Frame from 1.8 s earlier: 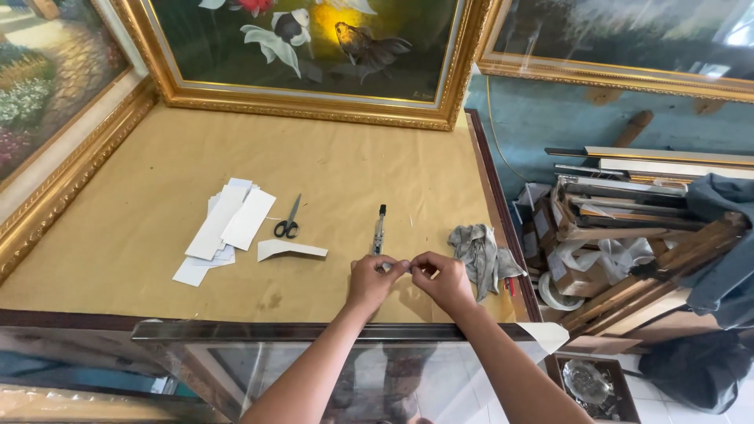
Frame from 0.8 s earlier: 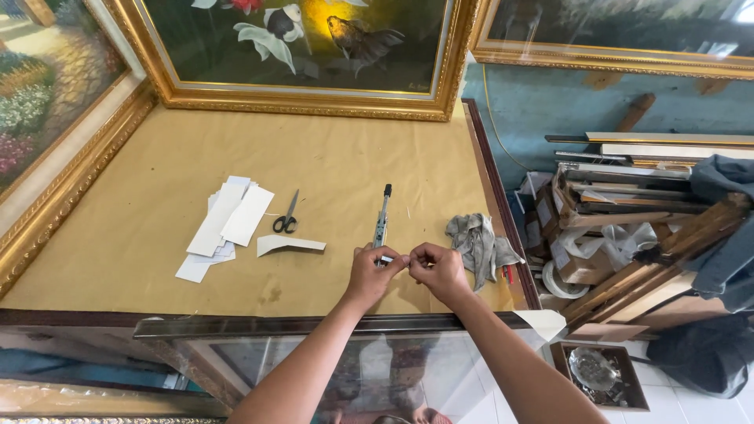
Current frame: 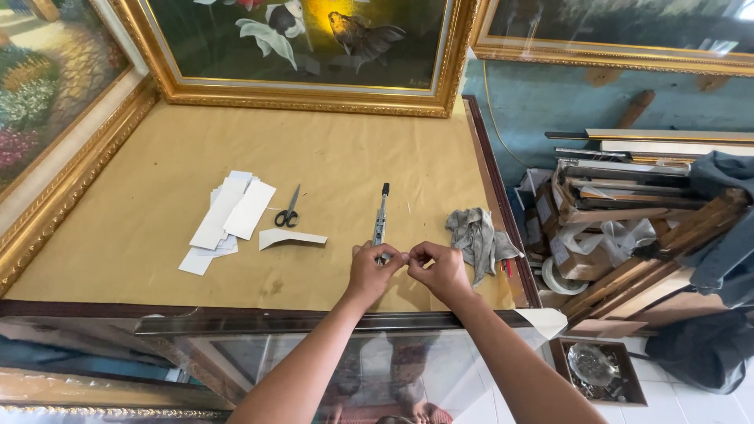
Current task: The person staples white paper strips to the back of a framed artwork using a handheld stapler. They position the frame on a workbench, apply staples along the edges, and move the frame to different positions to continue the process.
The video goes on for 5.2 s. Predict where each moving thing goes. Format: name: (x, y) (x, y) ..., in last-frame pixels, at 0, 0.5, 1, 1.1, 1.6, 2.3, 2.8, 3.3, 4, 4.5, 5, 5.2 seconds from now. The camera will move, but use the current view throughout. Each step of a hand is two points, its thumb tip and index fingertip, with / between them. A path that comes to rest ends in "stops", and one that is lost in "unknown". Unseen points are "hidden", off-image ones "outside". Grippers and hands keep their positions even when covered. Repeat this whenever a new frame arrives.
metal staple gun: (381, 225) (382, 220) (371, 226) (375, 227) (392, 230) (405, 230) (414, 251) (409, 257) (412, 258) (412, 265) stops
left hand: (407, 258)/(402, 260) (412, 254)/(406, 255) (402, 242)/(397, 252) (404, 246)/(398, 254) (393, 268)/(389, 231) (398, 264)/(392, 234) (402, 272)/(411, 250) (402, 275)/(413, 252) (404, 278)/(414, 252) (407, 281)/(417, 256) stops
right hand: (411, 262)/(411, 259) (418, 255)/(417, 253) (412, 259)/(410, 247) (406, 265)/(407, 251) (534, 255)/(541, 253) (531, 239)/(532, 225) (420, 260)/(418, 253) (416, 261)/(417, 256) (418, 259)/(420, 253) (418, 266)/(420, 259) stops

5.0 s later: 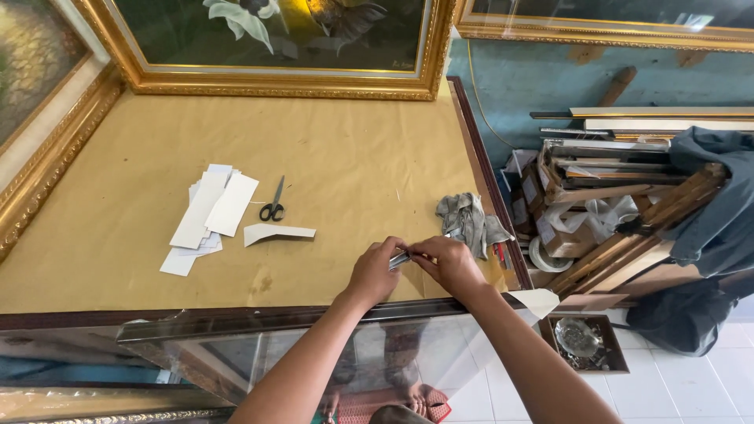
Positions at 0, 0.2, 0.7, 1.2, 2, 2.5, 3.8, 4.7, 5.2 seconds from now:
metal staple gun: (402, 258) (402, 257) (407, 251) (402, 250) (413, 250) (415, 262) (378, 255) (362, 239) (374, 240)
bent white paper strip: (278, 233) (278, 233) (278, 233) (278, 233) (278, 233) (278, 233) (278, 233) (268, 234) (216, 245)
left hand: (397, 274)/(406, 248) (396, 273)/(406, 247) (397, 271)/(405, 245) (396, 269)/(403, 240) (408, 272)/(406, 250) (399, 276)/(408, 256) (368, 259)/(339, 252) (256, 232)/(250, 235) (184, 257)/(180, 235)
right hand: (411, 258)/(407, 250) (412, 257)/(405, 250) (422, 245)/(418, 235) (413, 253)/(411, 250) (486, 221)/(478, 206) (470, 219)/(414, 241) (400, 208)/(377, 215) (351, 279)/(349, 275) (301, 239)/(301, 235)

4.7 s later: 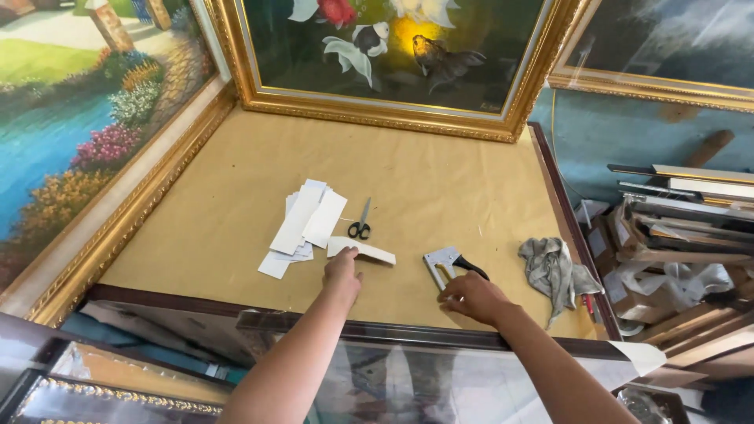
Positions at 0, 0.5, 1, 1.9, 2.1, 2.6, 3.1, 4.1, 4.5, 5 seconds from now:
metal staple gun: (448, 267) (457, 271) (457, 271) (457, 271) (457, 271) (457, 271) (457, 271) (457, 271) (449, 268) (319, 324)
bent white paper strip: (360, 250) (344, 254) (258, 337) (237, 334) (243, 335) (229, 362) (225, 367) (261, 372) (251, 385) outside
dark-framed glazed artwork: (436, 383) (436, 383) (372, 391) (390, 405) (387, 410) outside outside outside outside outside
left hand: (355, 247)/(344, 249) (322, 261)/(321, 240) (235, 345)/(243, 331) (237, 352)/(230, 322) (238, 355)/(230, 319) (222, 386)/(208, 349) (230, 384)/(223, 346) (234, 388)/(246, 373) (220, 409)/(240, 384) outside
right hand: (443, 305)/(440, 301) (403, 260)/(400, 255) (286, 341)/(282, 322) (247, 345)/(256, 318) (250, 348)/(260, 320) (245, 366)/(249, 342) (239, 373)/(247, 342) (371, 293)/(380, 281) (460, 273)/(476, 260) (342, 326)/(323, 316)

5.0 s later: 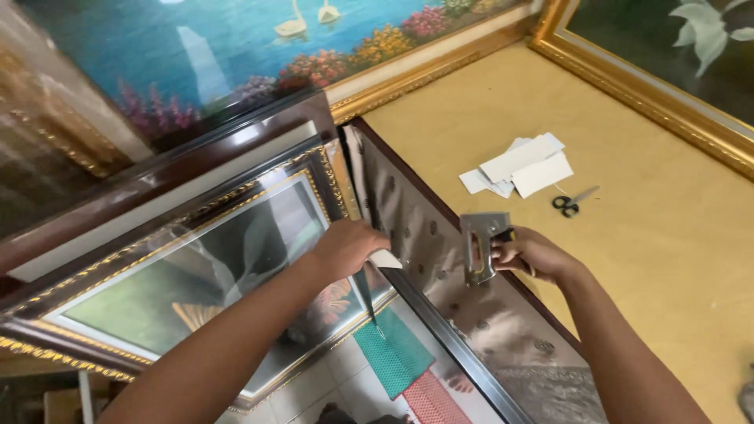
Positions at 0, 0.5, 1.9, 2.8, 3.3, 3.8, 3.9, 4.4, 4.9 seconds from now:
metal staple gun: (485, 245) (382, 299) (262, 377) (287, 368) (482, 308) (612, 294) stops
bent white paper strip: (384, 259) (334, 297) (222, 378) (231, 369) (335, 304) (393, 264) (395, 262) (368, 242) (336, 257)
dark-framed glazed artwork: (418, 359) (378, 378) outside outside outside (478, 408) (476, 396) (451, 389) (395, 417)
left hand: (367, 245)/(385, 256) (325, 283)/(339, 289) (212, 361)/(227, 354) (213, 360)/(232, 342) (314, 295)/(337, 300) (372, 260)/(391, 264) (374, 256)/(393, 258) (370, 252)/(355, 233) (313, 230)/(341, 251)
right hand: (501, 261)/(489, 244) (389, 274)/(379, 289) (263, 354)/(272, 361) (272, 346)/(299, 359) (464, 321)/(486, 302) (570, 295)/(605, 285) (530, 268)/(552, 253) (368, 223)/(382, 230) (323, 236)/(350, 252)

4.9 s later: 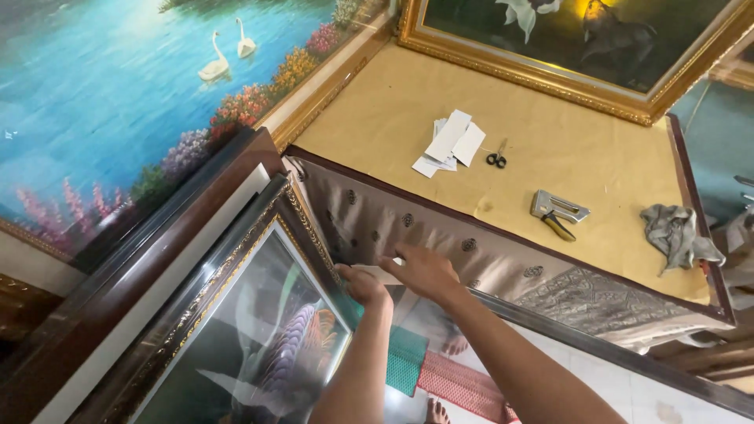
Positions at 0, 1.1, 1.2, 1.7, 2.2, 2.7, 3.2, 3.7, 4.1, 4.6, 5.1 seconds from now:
metal staple gun: (557, 212) (557, 212) (557, 212) (557, 212) (557, 212) (556, 207) (472, 229) (398, 386) outside outside outside
bent white paper strip: (377, 274) (388, 282) (387, 278) (386, 279) (396, 290) (395, 293) (384, 330) (347, 423) outside outside outside
dark-framed glazed artwork: (518, 371) (512, 391) (511, 393) (524, 389) (537, 397) (491, 352) (481, 380) outside outside outside outside
left hand: (336, 262)/(360, 272) (398, 259)/(401, 271) (379, 245)/(378, 259) (381, 289)/(391, 265) (378, 275)/(384, 276) (376, 274)/(389, 282) (349, 307)/(375, 315) (303, 399)/(338, 398) outside outside outside
right hand: (378, 256)/(394, 262) (368, 275)/(384, 277) (374, 275)/(390, 279) (390, 249)/(397, 255) (393, 245)/(392, 245) (541, 229)/(552, 205) (471, 232)/(459, 231) (379, 339)/(390, 374) (353, 391)/(372, 423) outside outside

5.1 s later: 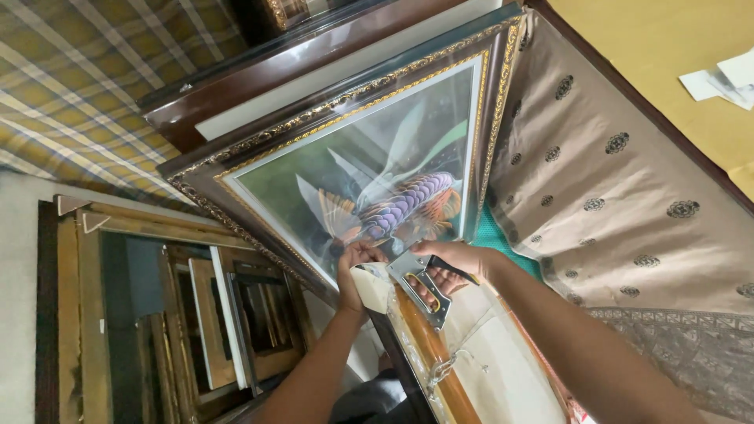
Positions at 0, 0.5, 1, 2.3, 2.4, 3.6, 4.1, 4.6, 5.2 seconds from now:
metal staple gun: (422, 284) (415, 285) (420, 272) outside outside outside stops
bent white paper strip: (371, 286) (369, 289) (371, 285) (637, 144) (637, 144) hidden (646, 126) (708, 130) outside
dark-framed glazed artwork: (457, 359) (453, 360) (459, 361) (679, 344) (711, 340) outside (753, 311) outside outside
left hand: (349, 248)/(368, 246) (348, 251)/(362, 249) (350, 248)/(369, 255) outside/(697, 213) outside/(708, 198) outside (633, 74)/(645, 109) (699, 66)/(693, 105) outside
right hand: (416, 247)/(418, 280) (398, 246)/(407, 281) (427, 266)/(422, 270) outside outside outside outside outside unknown

